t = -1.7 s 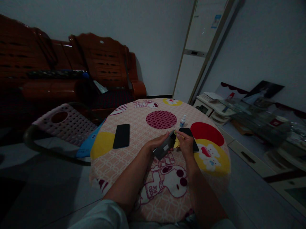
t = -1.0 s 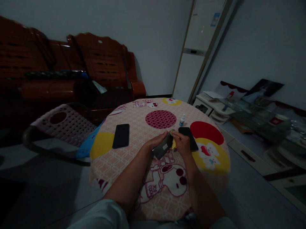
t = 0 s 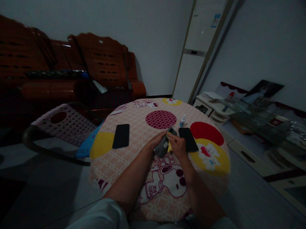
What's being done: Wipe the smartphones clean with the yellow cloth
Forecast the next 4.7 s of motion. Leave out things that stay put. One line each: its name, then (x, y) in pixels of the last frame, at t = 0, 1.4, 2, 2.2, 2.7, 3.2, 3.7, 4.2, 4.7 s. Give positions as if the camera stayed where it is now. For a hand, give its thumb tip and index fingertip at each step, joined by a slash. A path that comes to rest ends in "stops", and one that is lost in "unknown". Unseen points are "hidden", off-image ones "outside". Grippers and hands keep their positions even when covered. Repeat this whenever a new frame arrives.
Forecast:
right hand: (169, 138)/(166, 134) (173, 136)/(170, 131) (171, 137)/(168, 133) (175, 135)/(173, 130) (173, 137)/(170, 132) (173, 137)/(170, 133) (172, 138)/(169, 134) stops

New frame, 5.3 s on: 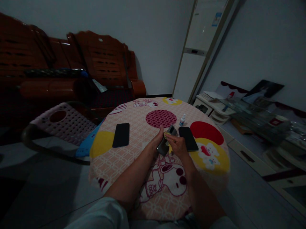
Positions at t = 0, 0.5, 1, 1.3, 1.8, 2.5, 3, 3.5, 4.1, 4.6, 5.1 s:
gray smartphone with white sticker: (165, 141) (166, 141) (165, 137) (163, 136) (162, 137) (162, 137) (157, 134) stops
yellow cloth: (169, 142) (168, 142) (166, 146) (166, 146) (166, 146) (170, 144) (167, 148) (165, 148) (166, 147) (159, 147) (156, 149)
left hand: (162, 127)/(173, 136) (162, 126)/(173, 136) (158, 125)/(173, 132) (157, 125)/(171, 131) (159, 126)/(171, 132) (159, 127)/(167, 131) (153, 125)/(164, 128) (152, 124)/(163, 127) (150, 123)/(161, 125) (149, 124)/(160, 125) (148, 125)/(158, 126)
right hand: (168, 139)/(164, 135) (167, 138)/(163, 133) (163, 141)/(159, 137) (163, 142)/(159, 138) (164, 142)/(161, 138) (168, 138)/(166, 134) (164, 143)/(160, 139) (162, 143)/(158, 140) (164, 141)/(160, 137) (158, 144)/(154, 139) (155, 145)/(151, 140)

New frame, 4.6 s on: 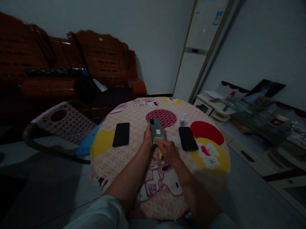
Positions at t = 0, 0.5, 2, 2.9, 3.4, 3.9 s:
yellow cloth: (159, 146) (156, 149) (160, 148) (163, 145) (168, 144) (165, 146)
left hand: (149, 124)/(160, 125) (148, 124)/(159, 126) (154, 124)/(162, 128) (148, 125)/(156, 124) (152, 124)/(158, 127) (161, 126)/(167, 132)
right hand: (158, 144)/(154, 139) (155, 144)/(151, 140) (159, 142)/(155, 137) (162, 140)/(159, 136) (167, 137)/(165, 134) (164, 139)/(162, 134)

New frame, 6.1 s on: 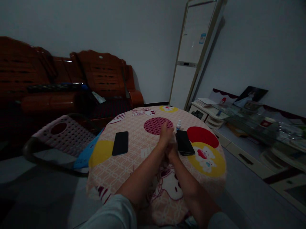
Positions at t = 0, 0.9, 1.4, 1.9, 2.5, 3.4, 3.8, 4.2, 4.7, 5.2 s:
black smartphone with blue edge: (120, 143) (146, 137) (157, 137) (160, 144) (160, 146) (162, 143) (157, 139) (157, 137) (154, 137) (159, 144)
yellow cloth: hidden (164, 150) (167, 147) (165, 148) (169, 145) (160, 151) (155, 153) (157, 154) (159, 153) (169, 144)
left hand: (172, 128)/(170, 122) (146, 135)/(146, 133) (153, 131)/(161, 132) (158, 133)/(166, 140) (160, 135)/(167, 142) (158, 133)/(168, 140) (149, 130)/(163, 135) (149, 130)/(162, 134) (148, 130)/(160, 134) (157, 133)/(166, 139)

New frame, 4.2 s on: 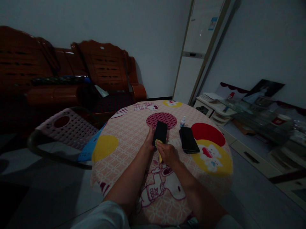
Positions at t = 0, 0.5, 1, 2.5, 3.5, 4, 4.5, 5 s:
black smartphone with blue edge: (160, 134) (157, 133) (162, 140) (160, 137) (162, 142) (159, 138) (160, 140) (161, 142)
yellow cloth: (159, 150) (162, 150) (172, 141) (164, 148) (174, 141) (165, 145) (161, 149) (174, 141)
left hand: (151, 125)/(165, 129) (151, 125)/(164, 130) (160, 128)/(170, 136) (160, 131)/(162, 134) (166, 136)/(170, 134) (163, 133)/(164, 133) unknown
right hand: (158, 147)/(154, 143) (162, 145)/(157, 141) (174, 137)/(171, 132) (163, 145)/(159, 140) (176, 136)/(174, 130) (166, 141)/(163, 135) (161, 145)/(158, 139) (176, 136)/(173, 131)

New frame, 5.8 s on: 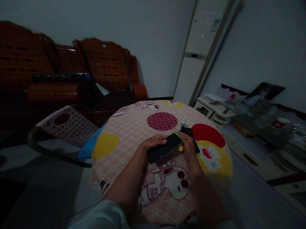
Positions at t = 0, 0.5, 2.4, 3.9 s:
black smartphone with blue edge: (164, 148) (163, 142) (156, 134) (168, 142)
yellow cloth: (180, 144) (180, 141) (159, 148) (172, 140)
left hand: (167, 143)/(173, 143) (166, 137)/(170, 136) (150, 129)/(157, 127) (173, 135)/(175, 131)
right hand: (179, 135)/(177, 132) (180, 135)/(178, 131) (160, 145)/(156, 138) (175, 137)/(172, 131)

